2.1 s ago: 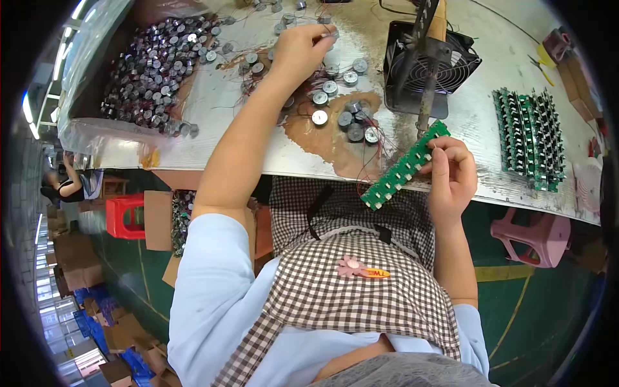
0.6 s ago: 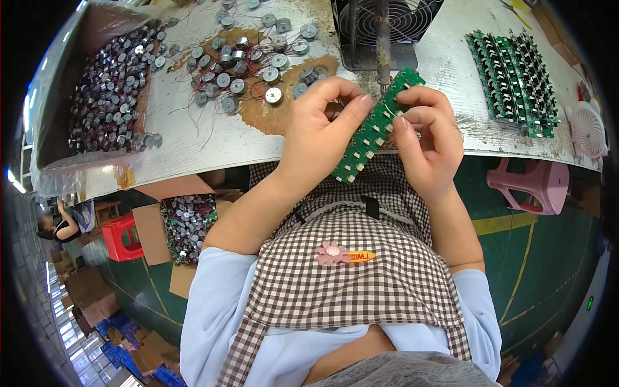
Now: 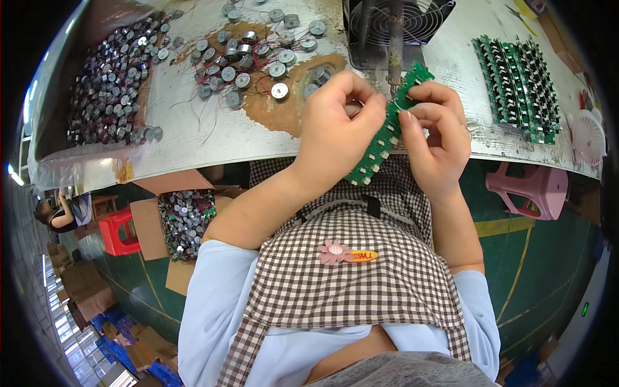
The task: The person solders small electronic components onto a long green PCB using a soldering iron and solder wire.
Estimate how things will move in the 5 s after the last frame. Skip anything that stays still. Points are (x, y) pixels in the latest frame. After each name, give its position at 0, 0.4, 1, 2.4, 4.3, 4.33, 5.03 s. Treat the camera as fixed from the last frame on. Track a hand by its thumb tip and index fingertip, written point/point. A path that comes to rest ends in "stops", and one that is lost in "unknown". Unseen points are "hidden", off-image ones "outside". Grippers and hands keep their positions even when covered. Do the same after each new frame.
long green circuit board: (389, 126) (387, 130) (385, 133) (379, 140) (379, 142) stops
left hand: (380, 98)/(372, 102) (385, 108)/(376, 109) (379, 109)/(370, 111) (324, 99)/(333, 100) (378, 103)/(372, 104) (379, 105)/(373, 107) (382, 107)/(373, 108)

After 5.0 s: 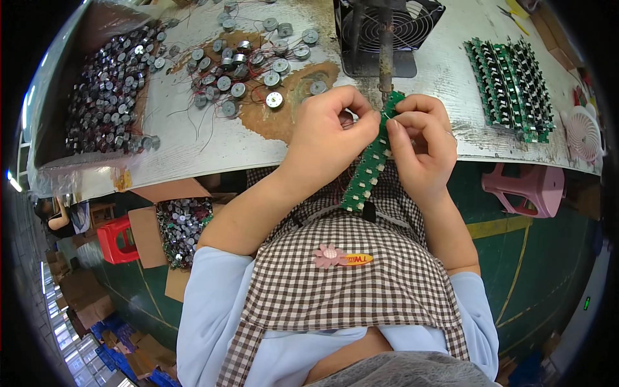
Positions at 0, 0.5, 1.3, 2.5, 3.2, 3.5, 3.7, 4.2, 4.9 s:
long green circuit board: (374, 154) (378, 159) (370, 157) (370, 158) (369, 166) (367, 168) (368, 165) (368, 169) (374, 166)
thin solder wire: (386, 115) (400, 113) hidden (390, 121) (394, 130) (390, 118) (388, 113) (391, 114) (402, 112)
small round wired motor: hidden outside hidden (344, 125) (349, 133) hidden hidden hidden hidden
left hand: (376, 117)/(368, 118) outside (273, 6)/(270, 6) (370, 117)/(364, 114) (373, 123)/(368, 118) (376, 122)/(370, 119) (376, 118)/(369, 116) (376, 118)/(370, 115) (328, 123)/(343, 94)
right hand: (392, 123)/(398, 122) (401, 119)/(406, 121) (391, 120)/(396, 123) (394, 130)/(400, 128) (395, 135)/(401, 135) (393, 128)/(400, 128) (390, 123)/(398, 122) (392, 123)/(400, 123) (401, 121)/(408, 121)

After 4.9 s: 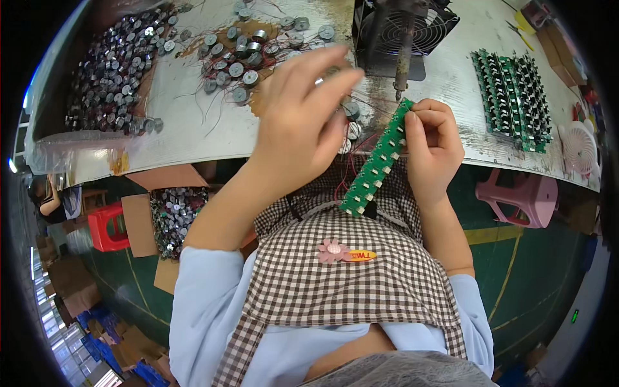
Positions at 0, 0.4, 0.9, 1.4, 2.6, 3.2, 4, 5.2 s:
long green circuit board: (379, 160) (334, 138) (306, 124) (295, 116) (277, 113) (280, 122) hidden hidden
left hand: (339, 113)/(356, 86) (304, 140)/(311, 123) (288, 127)/(309, 119) (280, 106)/(293, 109) (268, 106)/(286, 105) (279, 120)/(294, 124) (210, 208)/(212, 199) (413, 152)/(411, 149)
right hand: (408, 117)/(414, 118) (411, 131)/(415, 120) (313, 156)/(316, 148) (302, 146)/(309, 143) (279, 126)/(292, 128) (300, 148)/(310, 149) (383, 151)/(380, 144) (416, 173)/(426, 174)

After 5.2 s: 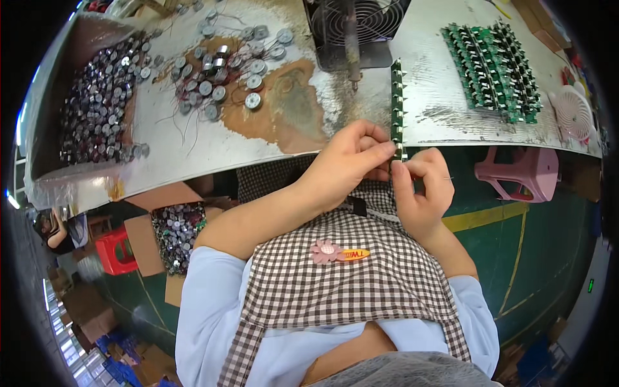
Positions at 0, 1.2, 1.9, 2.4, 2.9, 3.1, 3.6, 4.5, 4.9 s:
long green circuit board: (398, 114) (389, 104) (402, 80) (397, 67) (397, 60) (394, 68) (393, 65) (400, 87) (391, 89)
thin solder wire: hidden (382, 133) (374, 125) (370, 117) (366, 109) (366, 118) (367, 110) (398, 103) (385, 104)
small round wired motor: hidden (259, 86) (291, 102) (318, 117) (325, 114) (325, 112) (324, 108) (300, 94) (289, 88)
left hand: (387, 144)/(386, 141) (249, 75)/(249, 71) (333, 124)/(336, 124) (349, 113)/(344, 109) (351, 106)/(348, 105) (349, 111)/(345, 110) (350, 113)/(344, 109) (295, 58)/(291, 41) (222, 24)/(223, 24)
right hand: (393, 165)/(402, 164) (393, 135)/(389, 131) (377, 129)/(386, 129) (374, 122)/(384, 125) (370, 116)/(382, 116) (369, 123)/(381, 124) (370, 117)/(379, 117) (405, 106)/(405, 110) (393, 108)/(394, 112)

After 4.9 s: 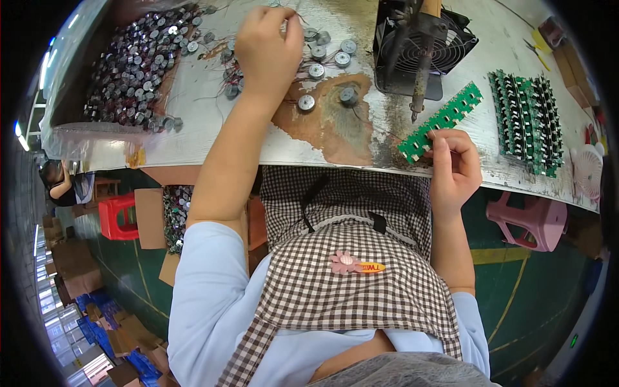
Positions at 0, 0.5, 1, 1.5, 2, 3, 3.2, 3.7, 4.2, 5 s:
long green circuit board: (441, 122) (439, 123) (439, 122) (436, 115) (442, 107) (441, 103) (438, 108) (438, 111) (431, 122) (432, 118)
thin solder wire: (432, 134) (428, 133) (425, 133) (412, 139) (415, 131) (417, 128) (413, 135) (415, 134) (432, 128) (414, 138)
small round wired motor: hidden (283, 37) hidden hidden hidden hidden hidden hidden (329, 108) (327, 108)
left hand: (292, 16)/(293, 16) outside (324, 62)/(326, 61) (391, 134)/(388, 137) (402, 124)/(398, 126) (402, 132)/(397, 130) (400, 137)/(394, 135) (401, 137)/(397, 134) (342, 7)/(330, 8) (392, 141)/(387, 136)
right hand: (439, 140)/(439, 144) (433, 140)/(435, 143) (429, 139)/(433, 142) (419, 148)/(426, 149) (420, 141)/(427, 142) (421, 134)/(428, 136) (417, 141)/(424, 143) (419, 142)/(426, 144) (438, 134)/(437, 139) (417, 146)/(423, 145)

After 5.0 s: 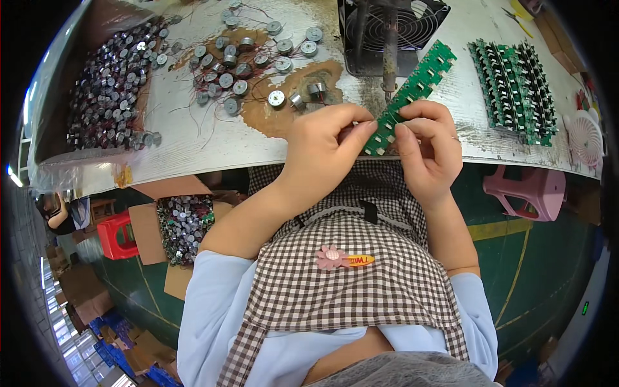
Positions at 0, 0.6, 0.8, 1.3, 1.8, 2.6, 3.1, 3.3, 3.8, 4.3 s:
long green circuit board: (410, 97) (409, 95) (410, 90) (408, 99) (409, 91) (404, 115) (403, 115) (403, 115) (402, 106) (401, 105)
thin solder wire: (394, 120) (393, 118) (392, 108) (398, 123) (394, 107) (416, 109) (412, 108) (412, 108) (409, 113) (406, 119)
small round wired motor: hidden hidden hidden hidden (352, 113) (301, 130) (302, 128) (302, 128) (302, 128) hidden
small round wired motor: (309, 47) (309, 47) (309, 47) (309, 47) (309, 47) (309, 47) (278, 29) (284, 68) (267, 149) hidden
left hand: (369, 126)/(365, 121) (372, 105)/(364, 112) (375, 97)/(365, 104) (382, 116)/(373, 118) (382, 106)/(375, 107) (280, 33)/(277, 25) (281, 27)/(280, 24) (280, 59)/(281, 52) (263, 85)/(279, 70) (352, 108)/(359, 105)
right hand: (397, 129)/(404, 126) (399, 125)/(406, 125) (398, 115)/(406, 114) (404, 129)/(409, 129) (399, 114)/(407, 113) (424, 113)/(423, 116) (420, 113)/(420, 117) (418, 112)/(418, 116) (415, 121)/(418, 119) (410, 123)/(415, 125)

